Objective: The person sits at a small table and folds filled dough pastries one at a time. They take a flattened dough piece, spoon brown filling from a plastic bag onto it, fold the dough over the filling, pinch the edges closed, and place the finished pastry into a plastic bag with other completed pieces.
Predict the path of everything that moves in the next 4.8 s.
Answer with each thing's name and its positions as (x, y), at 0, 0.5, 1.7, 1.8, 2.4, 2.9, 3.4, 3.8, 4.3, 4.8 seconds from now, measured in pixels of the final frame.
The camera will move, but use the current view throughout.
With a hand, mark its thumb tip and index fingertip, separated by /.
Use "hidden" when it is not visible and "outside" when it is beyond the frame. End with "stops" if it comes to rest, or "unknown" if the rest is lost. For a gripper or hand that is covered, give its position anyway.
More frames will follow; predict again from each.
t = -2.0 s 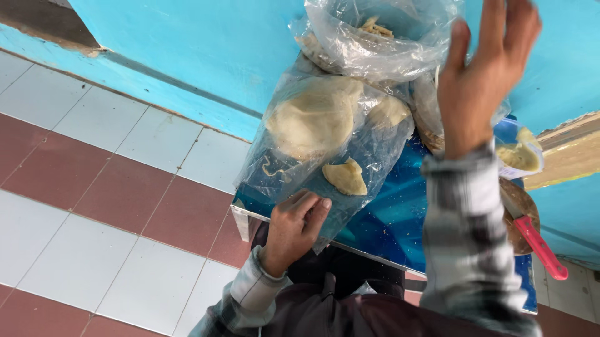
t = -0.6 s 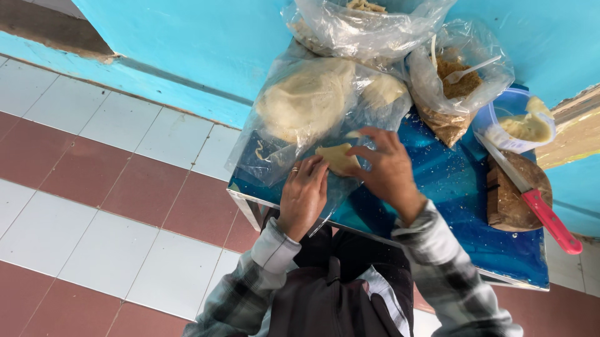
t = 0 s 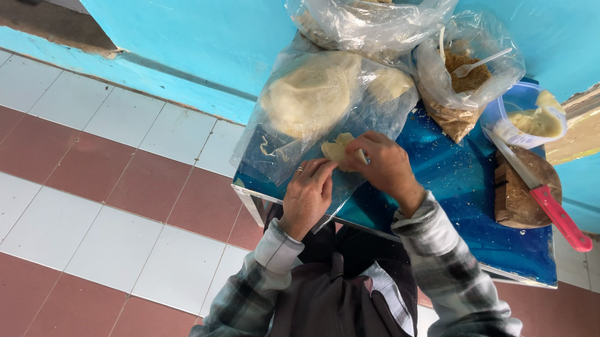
thin dough wrapper (first pastry): (341, 151) (346, 148) (436, 199) (436, 186) (428, 184) (425, 190) (364, 157) (361, 164) (340, 173) (325, 176)
left hand: (328, 175)/(334, 164) (337, 184)/(345, 165) (416, 190)/(414, 187) (412, 181)/(411, 179) (402, 177)/(405, 177) (396, 181)/(395, 182) (355, 151)/(352, 147) (347, 154)/(344, 150) (325, 164)/(323, 159) (314, 170)/(312, 162)
right hand: (346, 161)/(350, 153) (358, 148)/(355, 146) (432, 200)/(429, 194) (433, 193)/(432, 184) (428, 185)/(429, 178) (431, 224)/(451, 199) (368, 224)/(394, 180) (376, 205)/(390, 163) (409, 248)/(454, 210) (377, 183)/(382, 152)

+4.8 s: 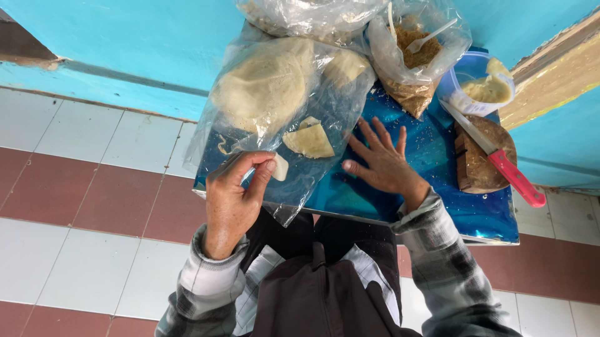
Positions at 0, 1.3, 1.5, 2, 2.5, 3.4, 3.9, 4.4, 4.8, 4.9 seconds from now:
thin dough wrapper (first pastry): (279, 167) (379, 204) (381, 201) (374, 184) stops
small white plastic spoon: (428, 36) (428, 36) (428, 36) (428, 36) (428, 36) (417, 43) (412, 45) (424, 45) (432, 63) (426, 90)
left hand: (274, 161)/(271, 154) (356, 217)/(356, 212) (366, 223)/(360, 211) (357, 207)/(356, 197) (354, 209)/(358, 197) (354, 221)/(357, 206) (354, 223)/(356, 208) (353, 221)/(358, 207) (352, 216)/(358, 202) (351, 212)/(358, 198)
right hand: (345, 166)/(347, 135) (404, 213)/(387, 179) (404, 211)/(387, 179) (383, 208)/(370, 172) (384, 219)/(378, 172) (418, 57)/(416, 58) (412, 55)/(407, 54) (431, 50)/(429, 44) (441, 69)/(437, 63) (439, 100)/(433, 92)

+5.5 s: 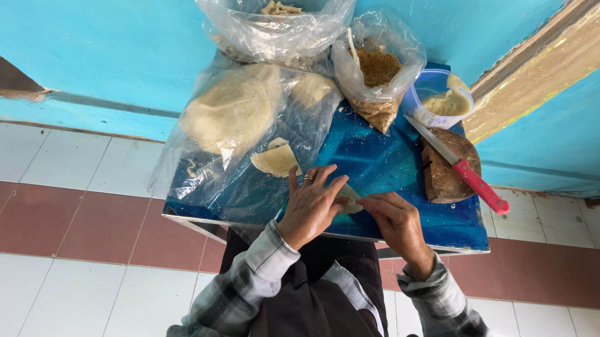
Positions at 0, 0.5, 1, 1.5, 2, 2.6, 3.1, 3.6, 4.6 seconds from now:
small white plastic spoon: (357, 202) (358, 204) (370, 205) (411, 97) hidden hidden hidden hidden hidden
left hand: (343, 209)/(345, 177) (336, 211)/(340, 185) (353, 213)/(347, 206) (332, 207)/(333, 203) (330, 214)/(331, 207) (329, 214)/(331, 208) (328, 214)/(331, 209) (328, 213)/(330, 209) (327, 213)/(326, 209)
right hand: (368, 208)/(362, 200) (371, 215)/(362, 204) (386, 217)/(379, 209) (422, 117)/(418, 110) (443, 139)/(451, 121) (449, 126)/(437, 109) (452, 131)/(436, 120) (453, 126)/(440, 117) (383, 202)/(352, 189)

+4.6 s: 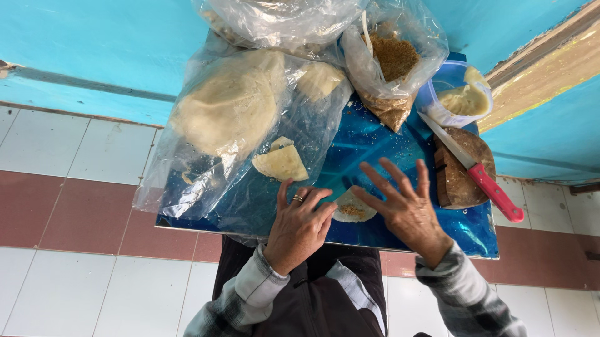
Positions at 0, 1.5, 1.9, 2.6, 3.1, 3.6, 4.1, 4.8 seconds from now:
thin dough wrapper (first pastry): (353, 206) (354, 200) (349, 201) (352, 200) (350, 200) (351, 195) stops
left hand: (331, 213)/(331, 209) (340, 209)/(341, 197) (346, 215)/(347, 189) (338, 214)/(341, 208) (339, 214)/(342, 208) (339, 204)/(342, 199) (343, 197)/(339, 194) (344, 200)/(340, 199)
right hand: (390, 200)/(358, 187) (363, 204)/(373, 194) (358, 214)/(366, 196) (364, 212)/(378, 194) (362, 209)/(370, 196) (353, 211)/(356, 192) (351, 200)/(353, 186) (350, 200)/(353, 192)

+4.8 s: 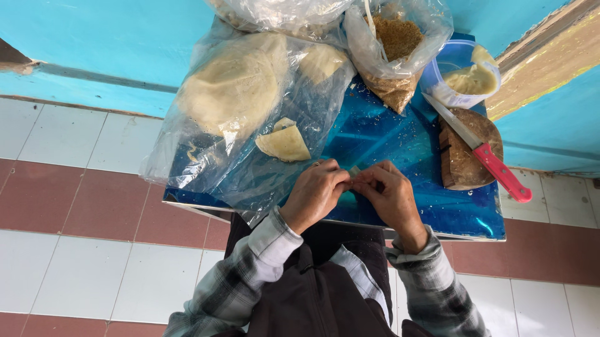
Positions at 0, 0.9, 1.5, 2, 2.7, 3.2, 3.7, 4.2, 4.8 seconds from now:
thin dough wrapper (first pastry): (353, 178) (354, 175) (353, 171) (352, 159) hidden hidden hidden hidden hidden
thin dough wrapper (second pastry): hidden hidden hidden hidden (294, 145) (291, 141) (295, 133) (372, 103) (354, 189)
left hand: (348, 185)/(345, 183) (348, 177)/(345, 178) (345, 174)/(344, 173) (345, 162)/(350, 153) (368, 193)/(370, 184) (322, 193)/(318, 194) (314, 174)/(300, 151) (307, 167)/(297, 148) (343, 209)/(343, 192)
right hand: (354, 185)/(358, 177) (357, 187)/(359, 178) (360, 179)/(361, 172) (357, 181)/(360, 160) outside (302, 141)/(301, 135) (311, 118)/(310, 117) (378, 105)/(374, 99) (429, 149)/(434, 132)

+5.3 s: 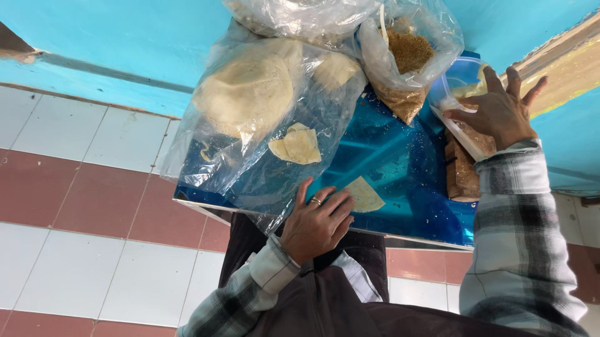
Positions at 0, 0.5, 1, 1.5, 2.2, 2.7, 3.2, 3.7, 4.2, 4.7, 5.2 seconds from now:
right hand: (443, 119)/(461, 102) (482, 119)/(497, 105) (520, 97)/(502, 76) (501, 97)/(511, 77) (507, 88)/(525, 78) (478, 125)/(485, 121) (396, 194)/(386, 176) (395, 187)/(372, 181) (398, 180)/(378, 174) (394, 184)/(371, 180) (395, 214)/(367, 205)

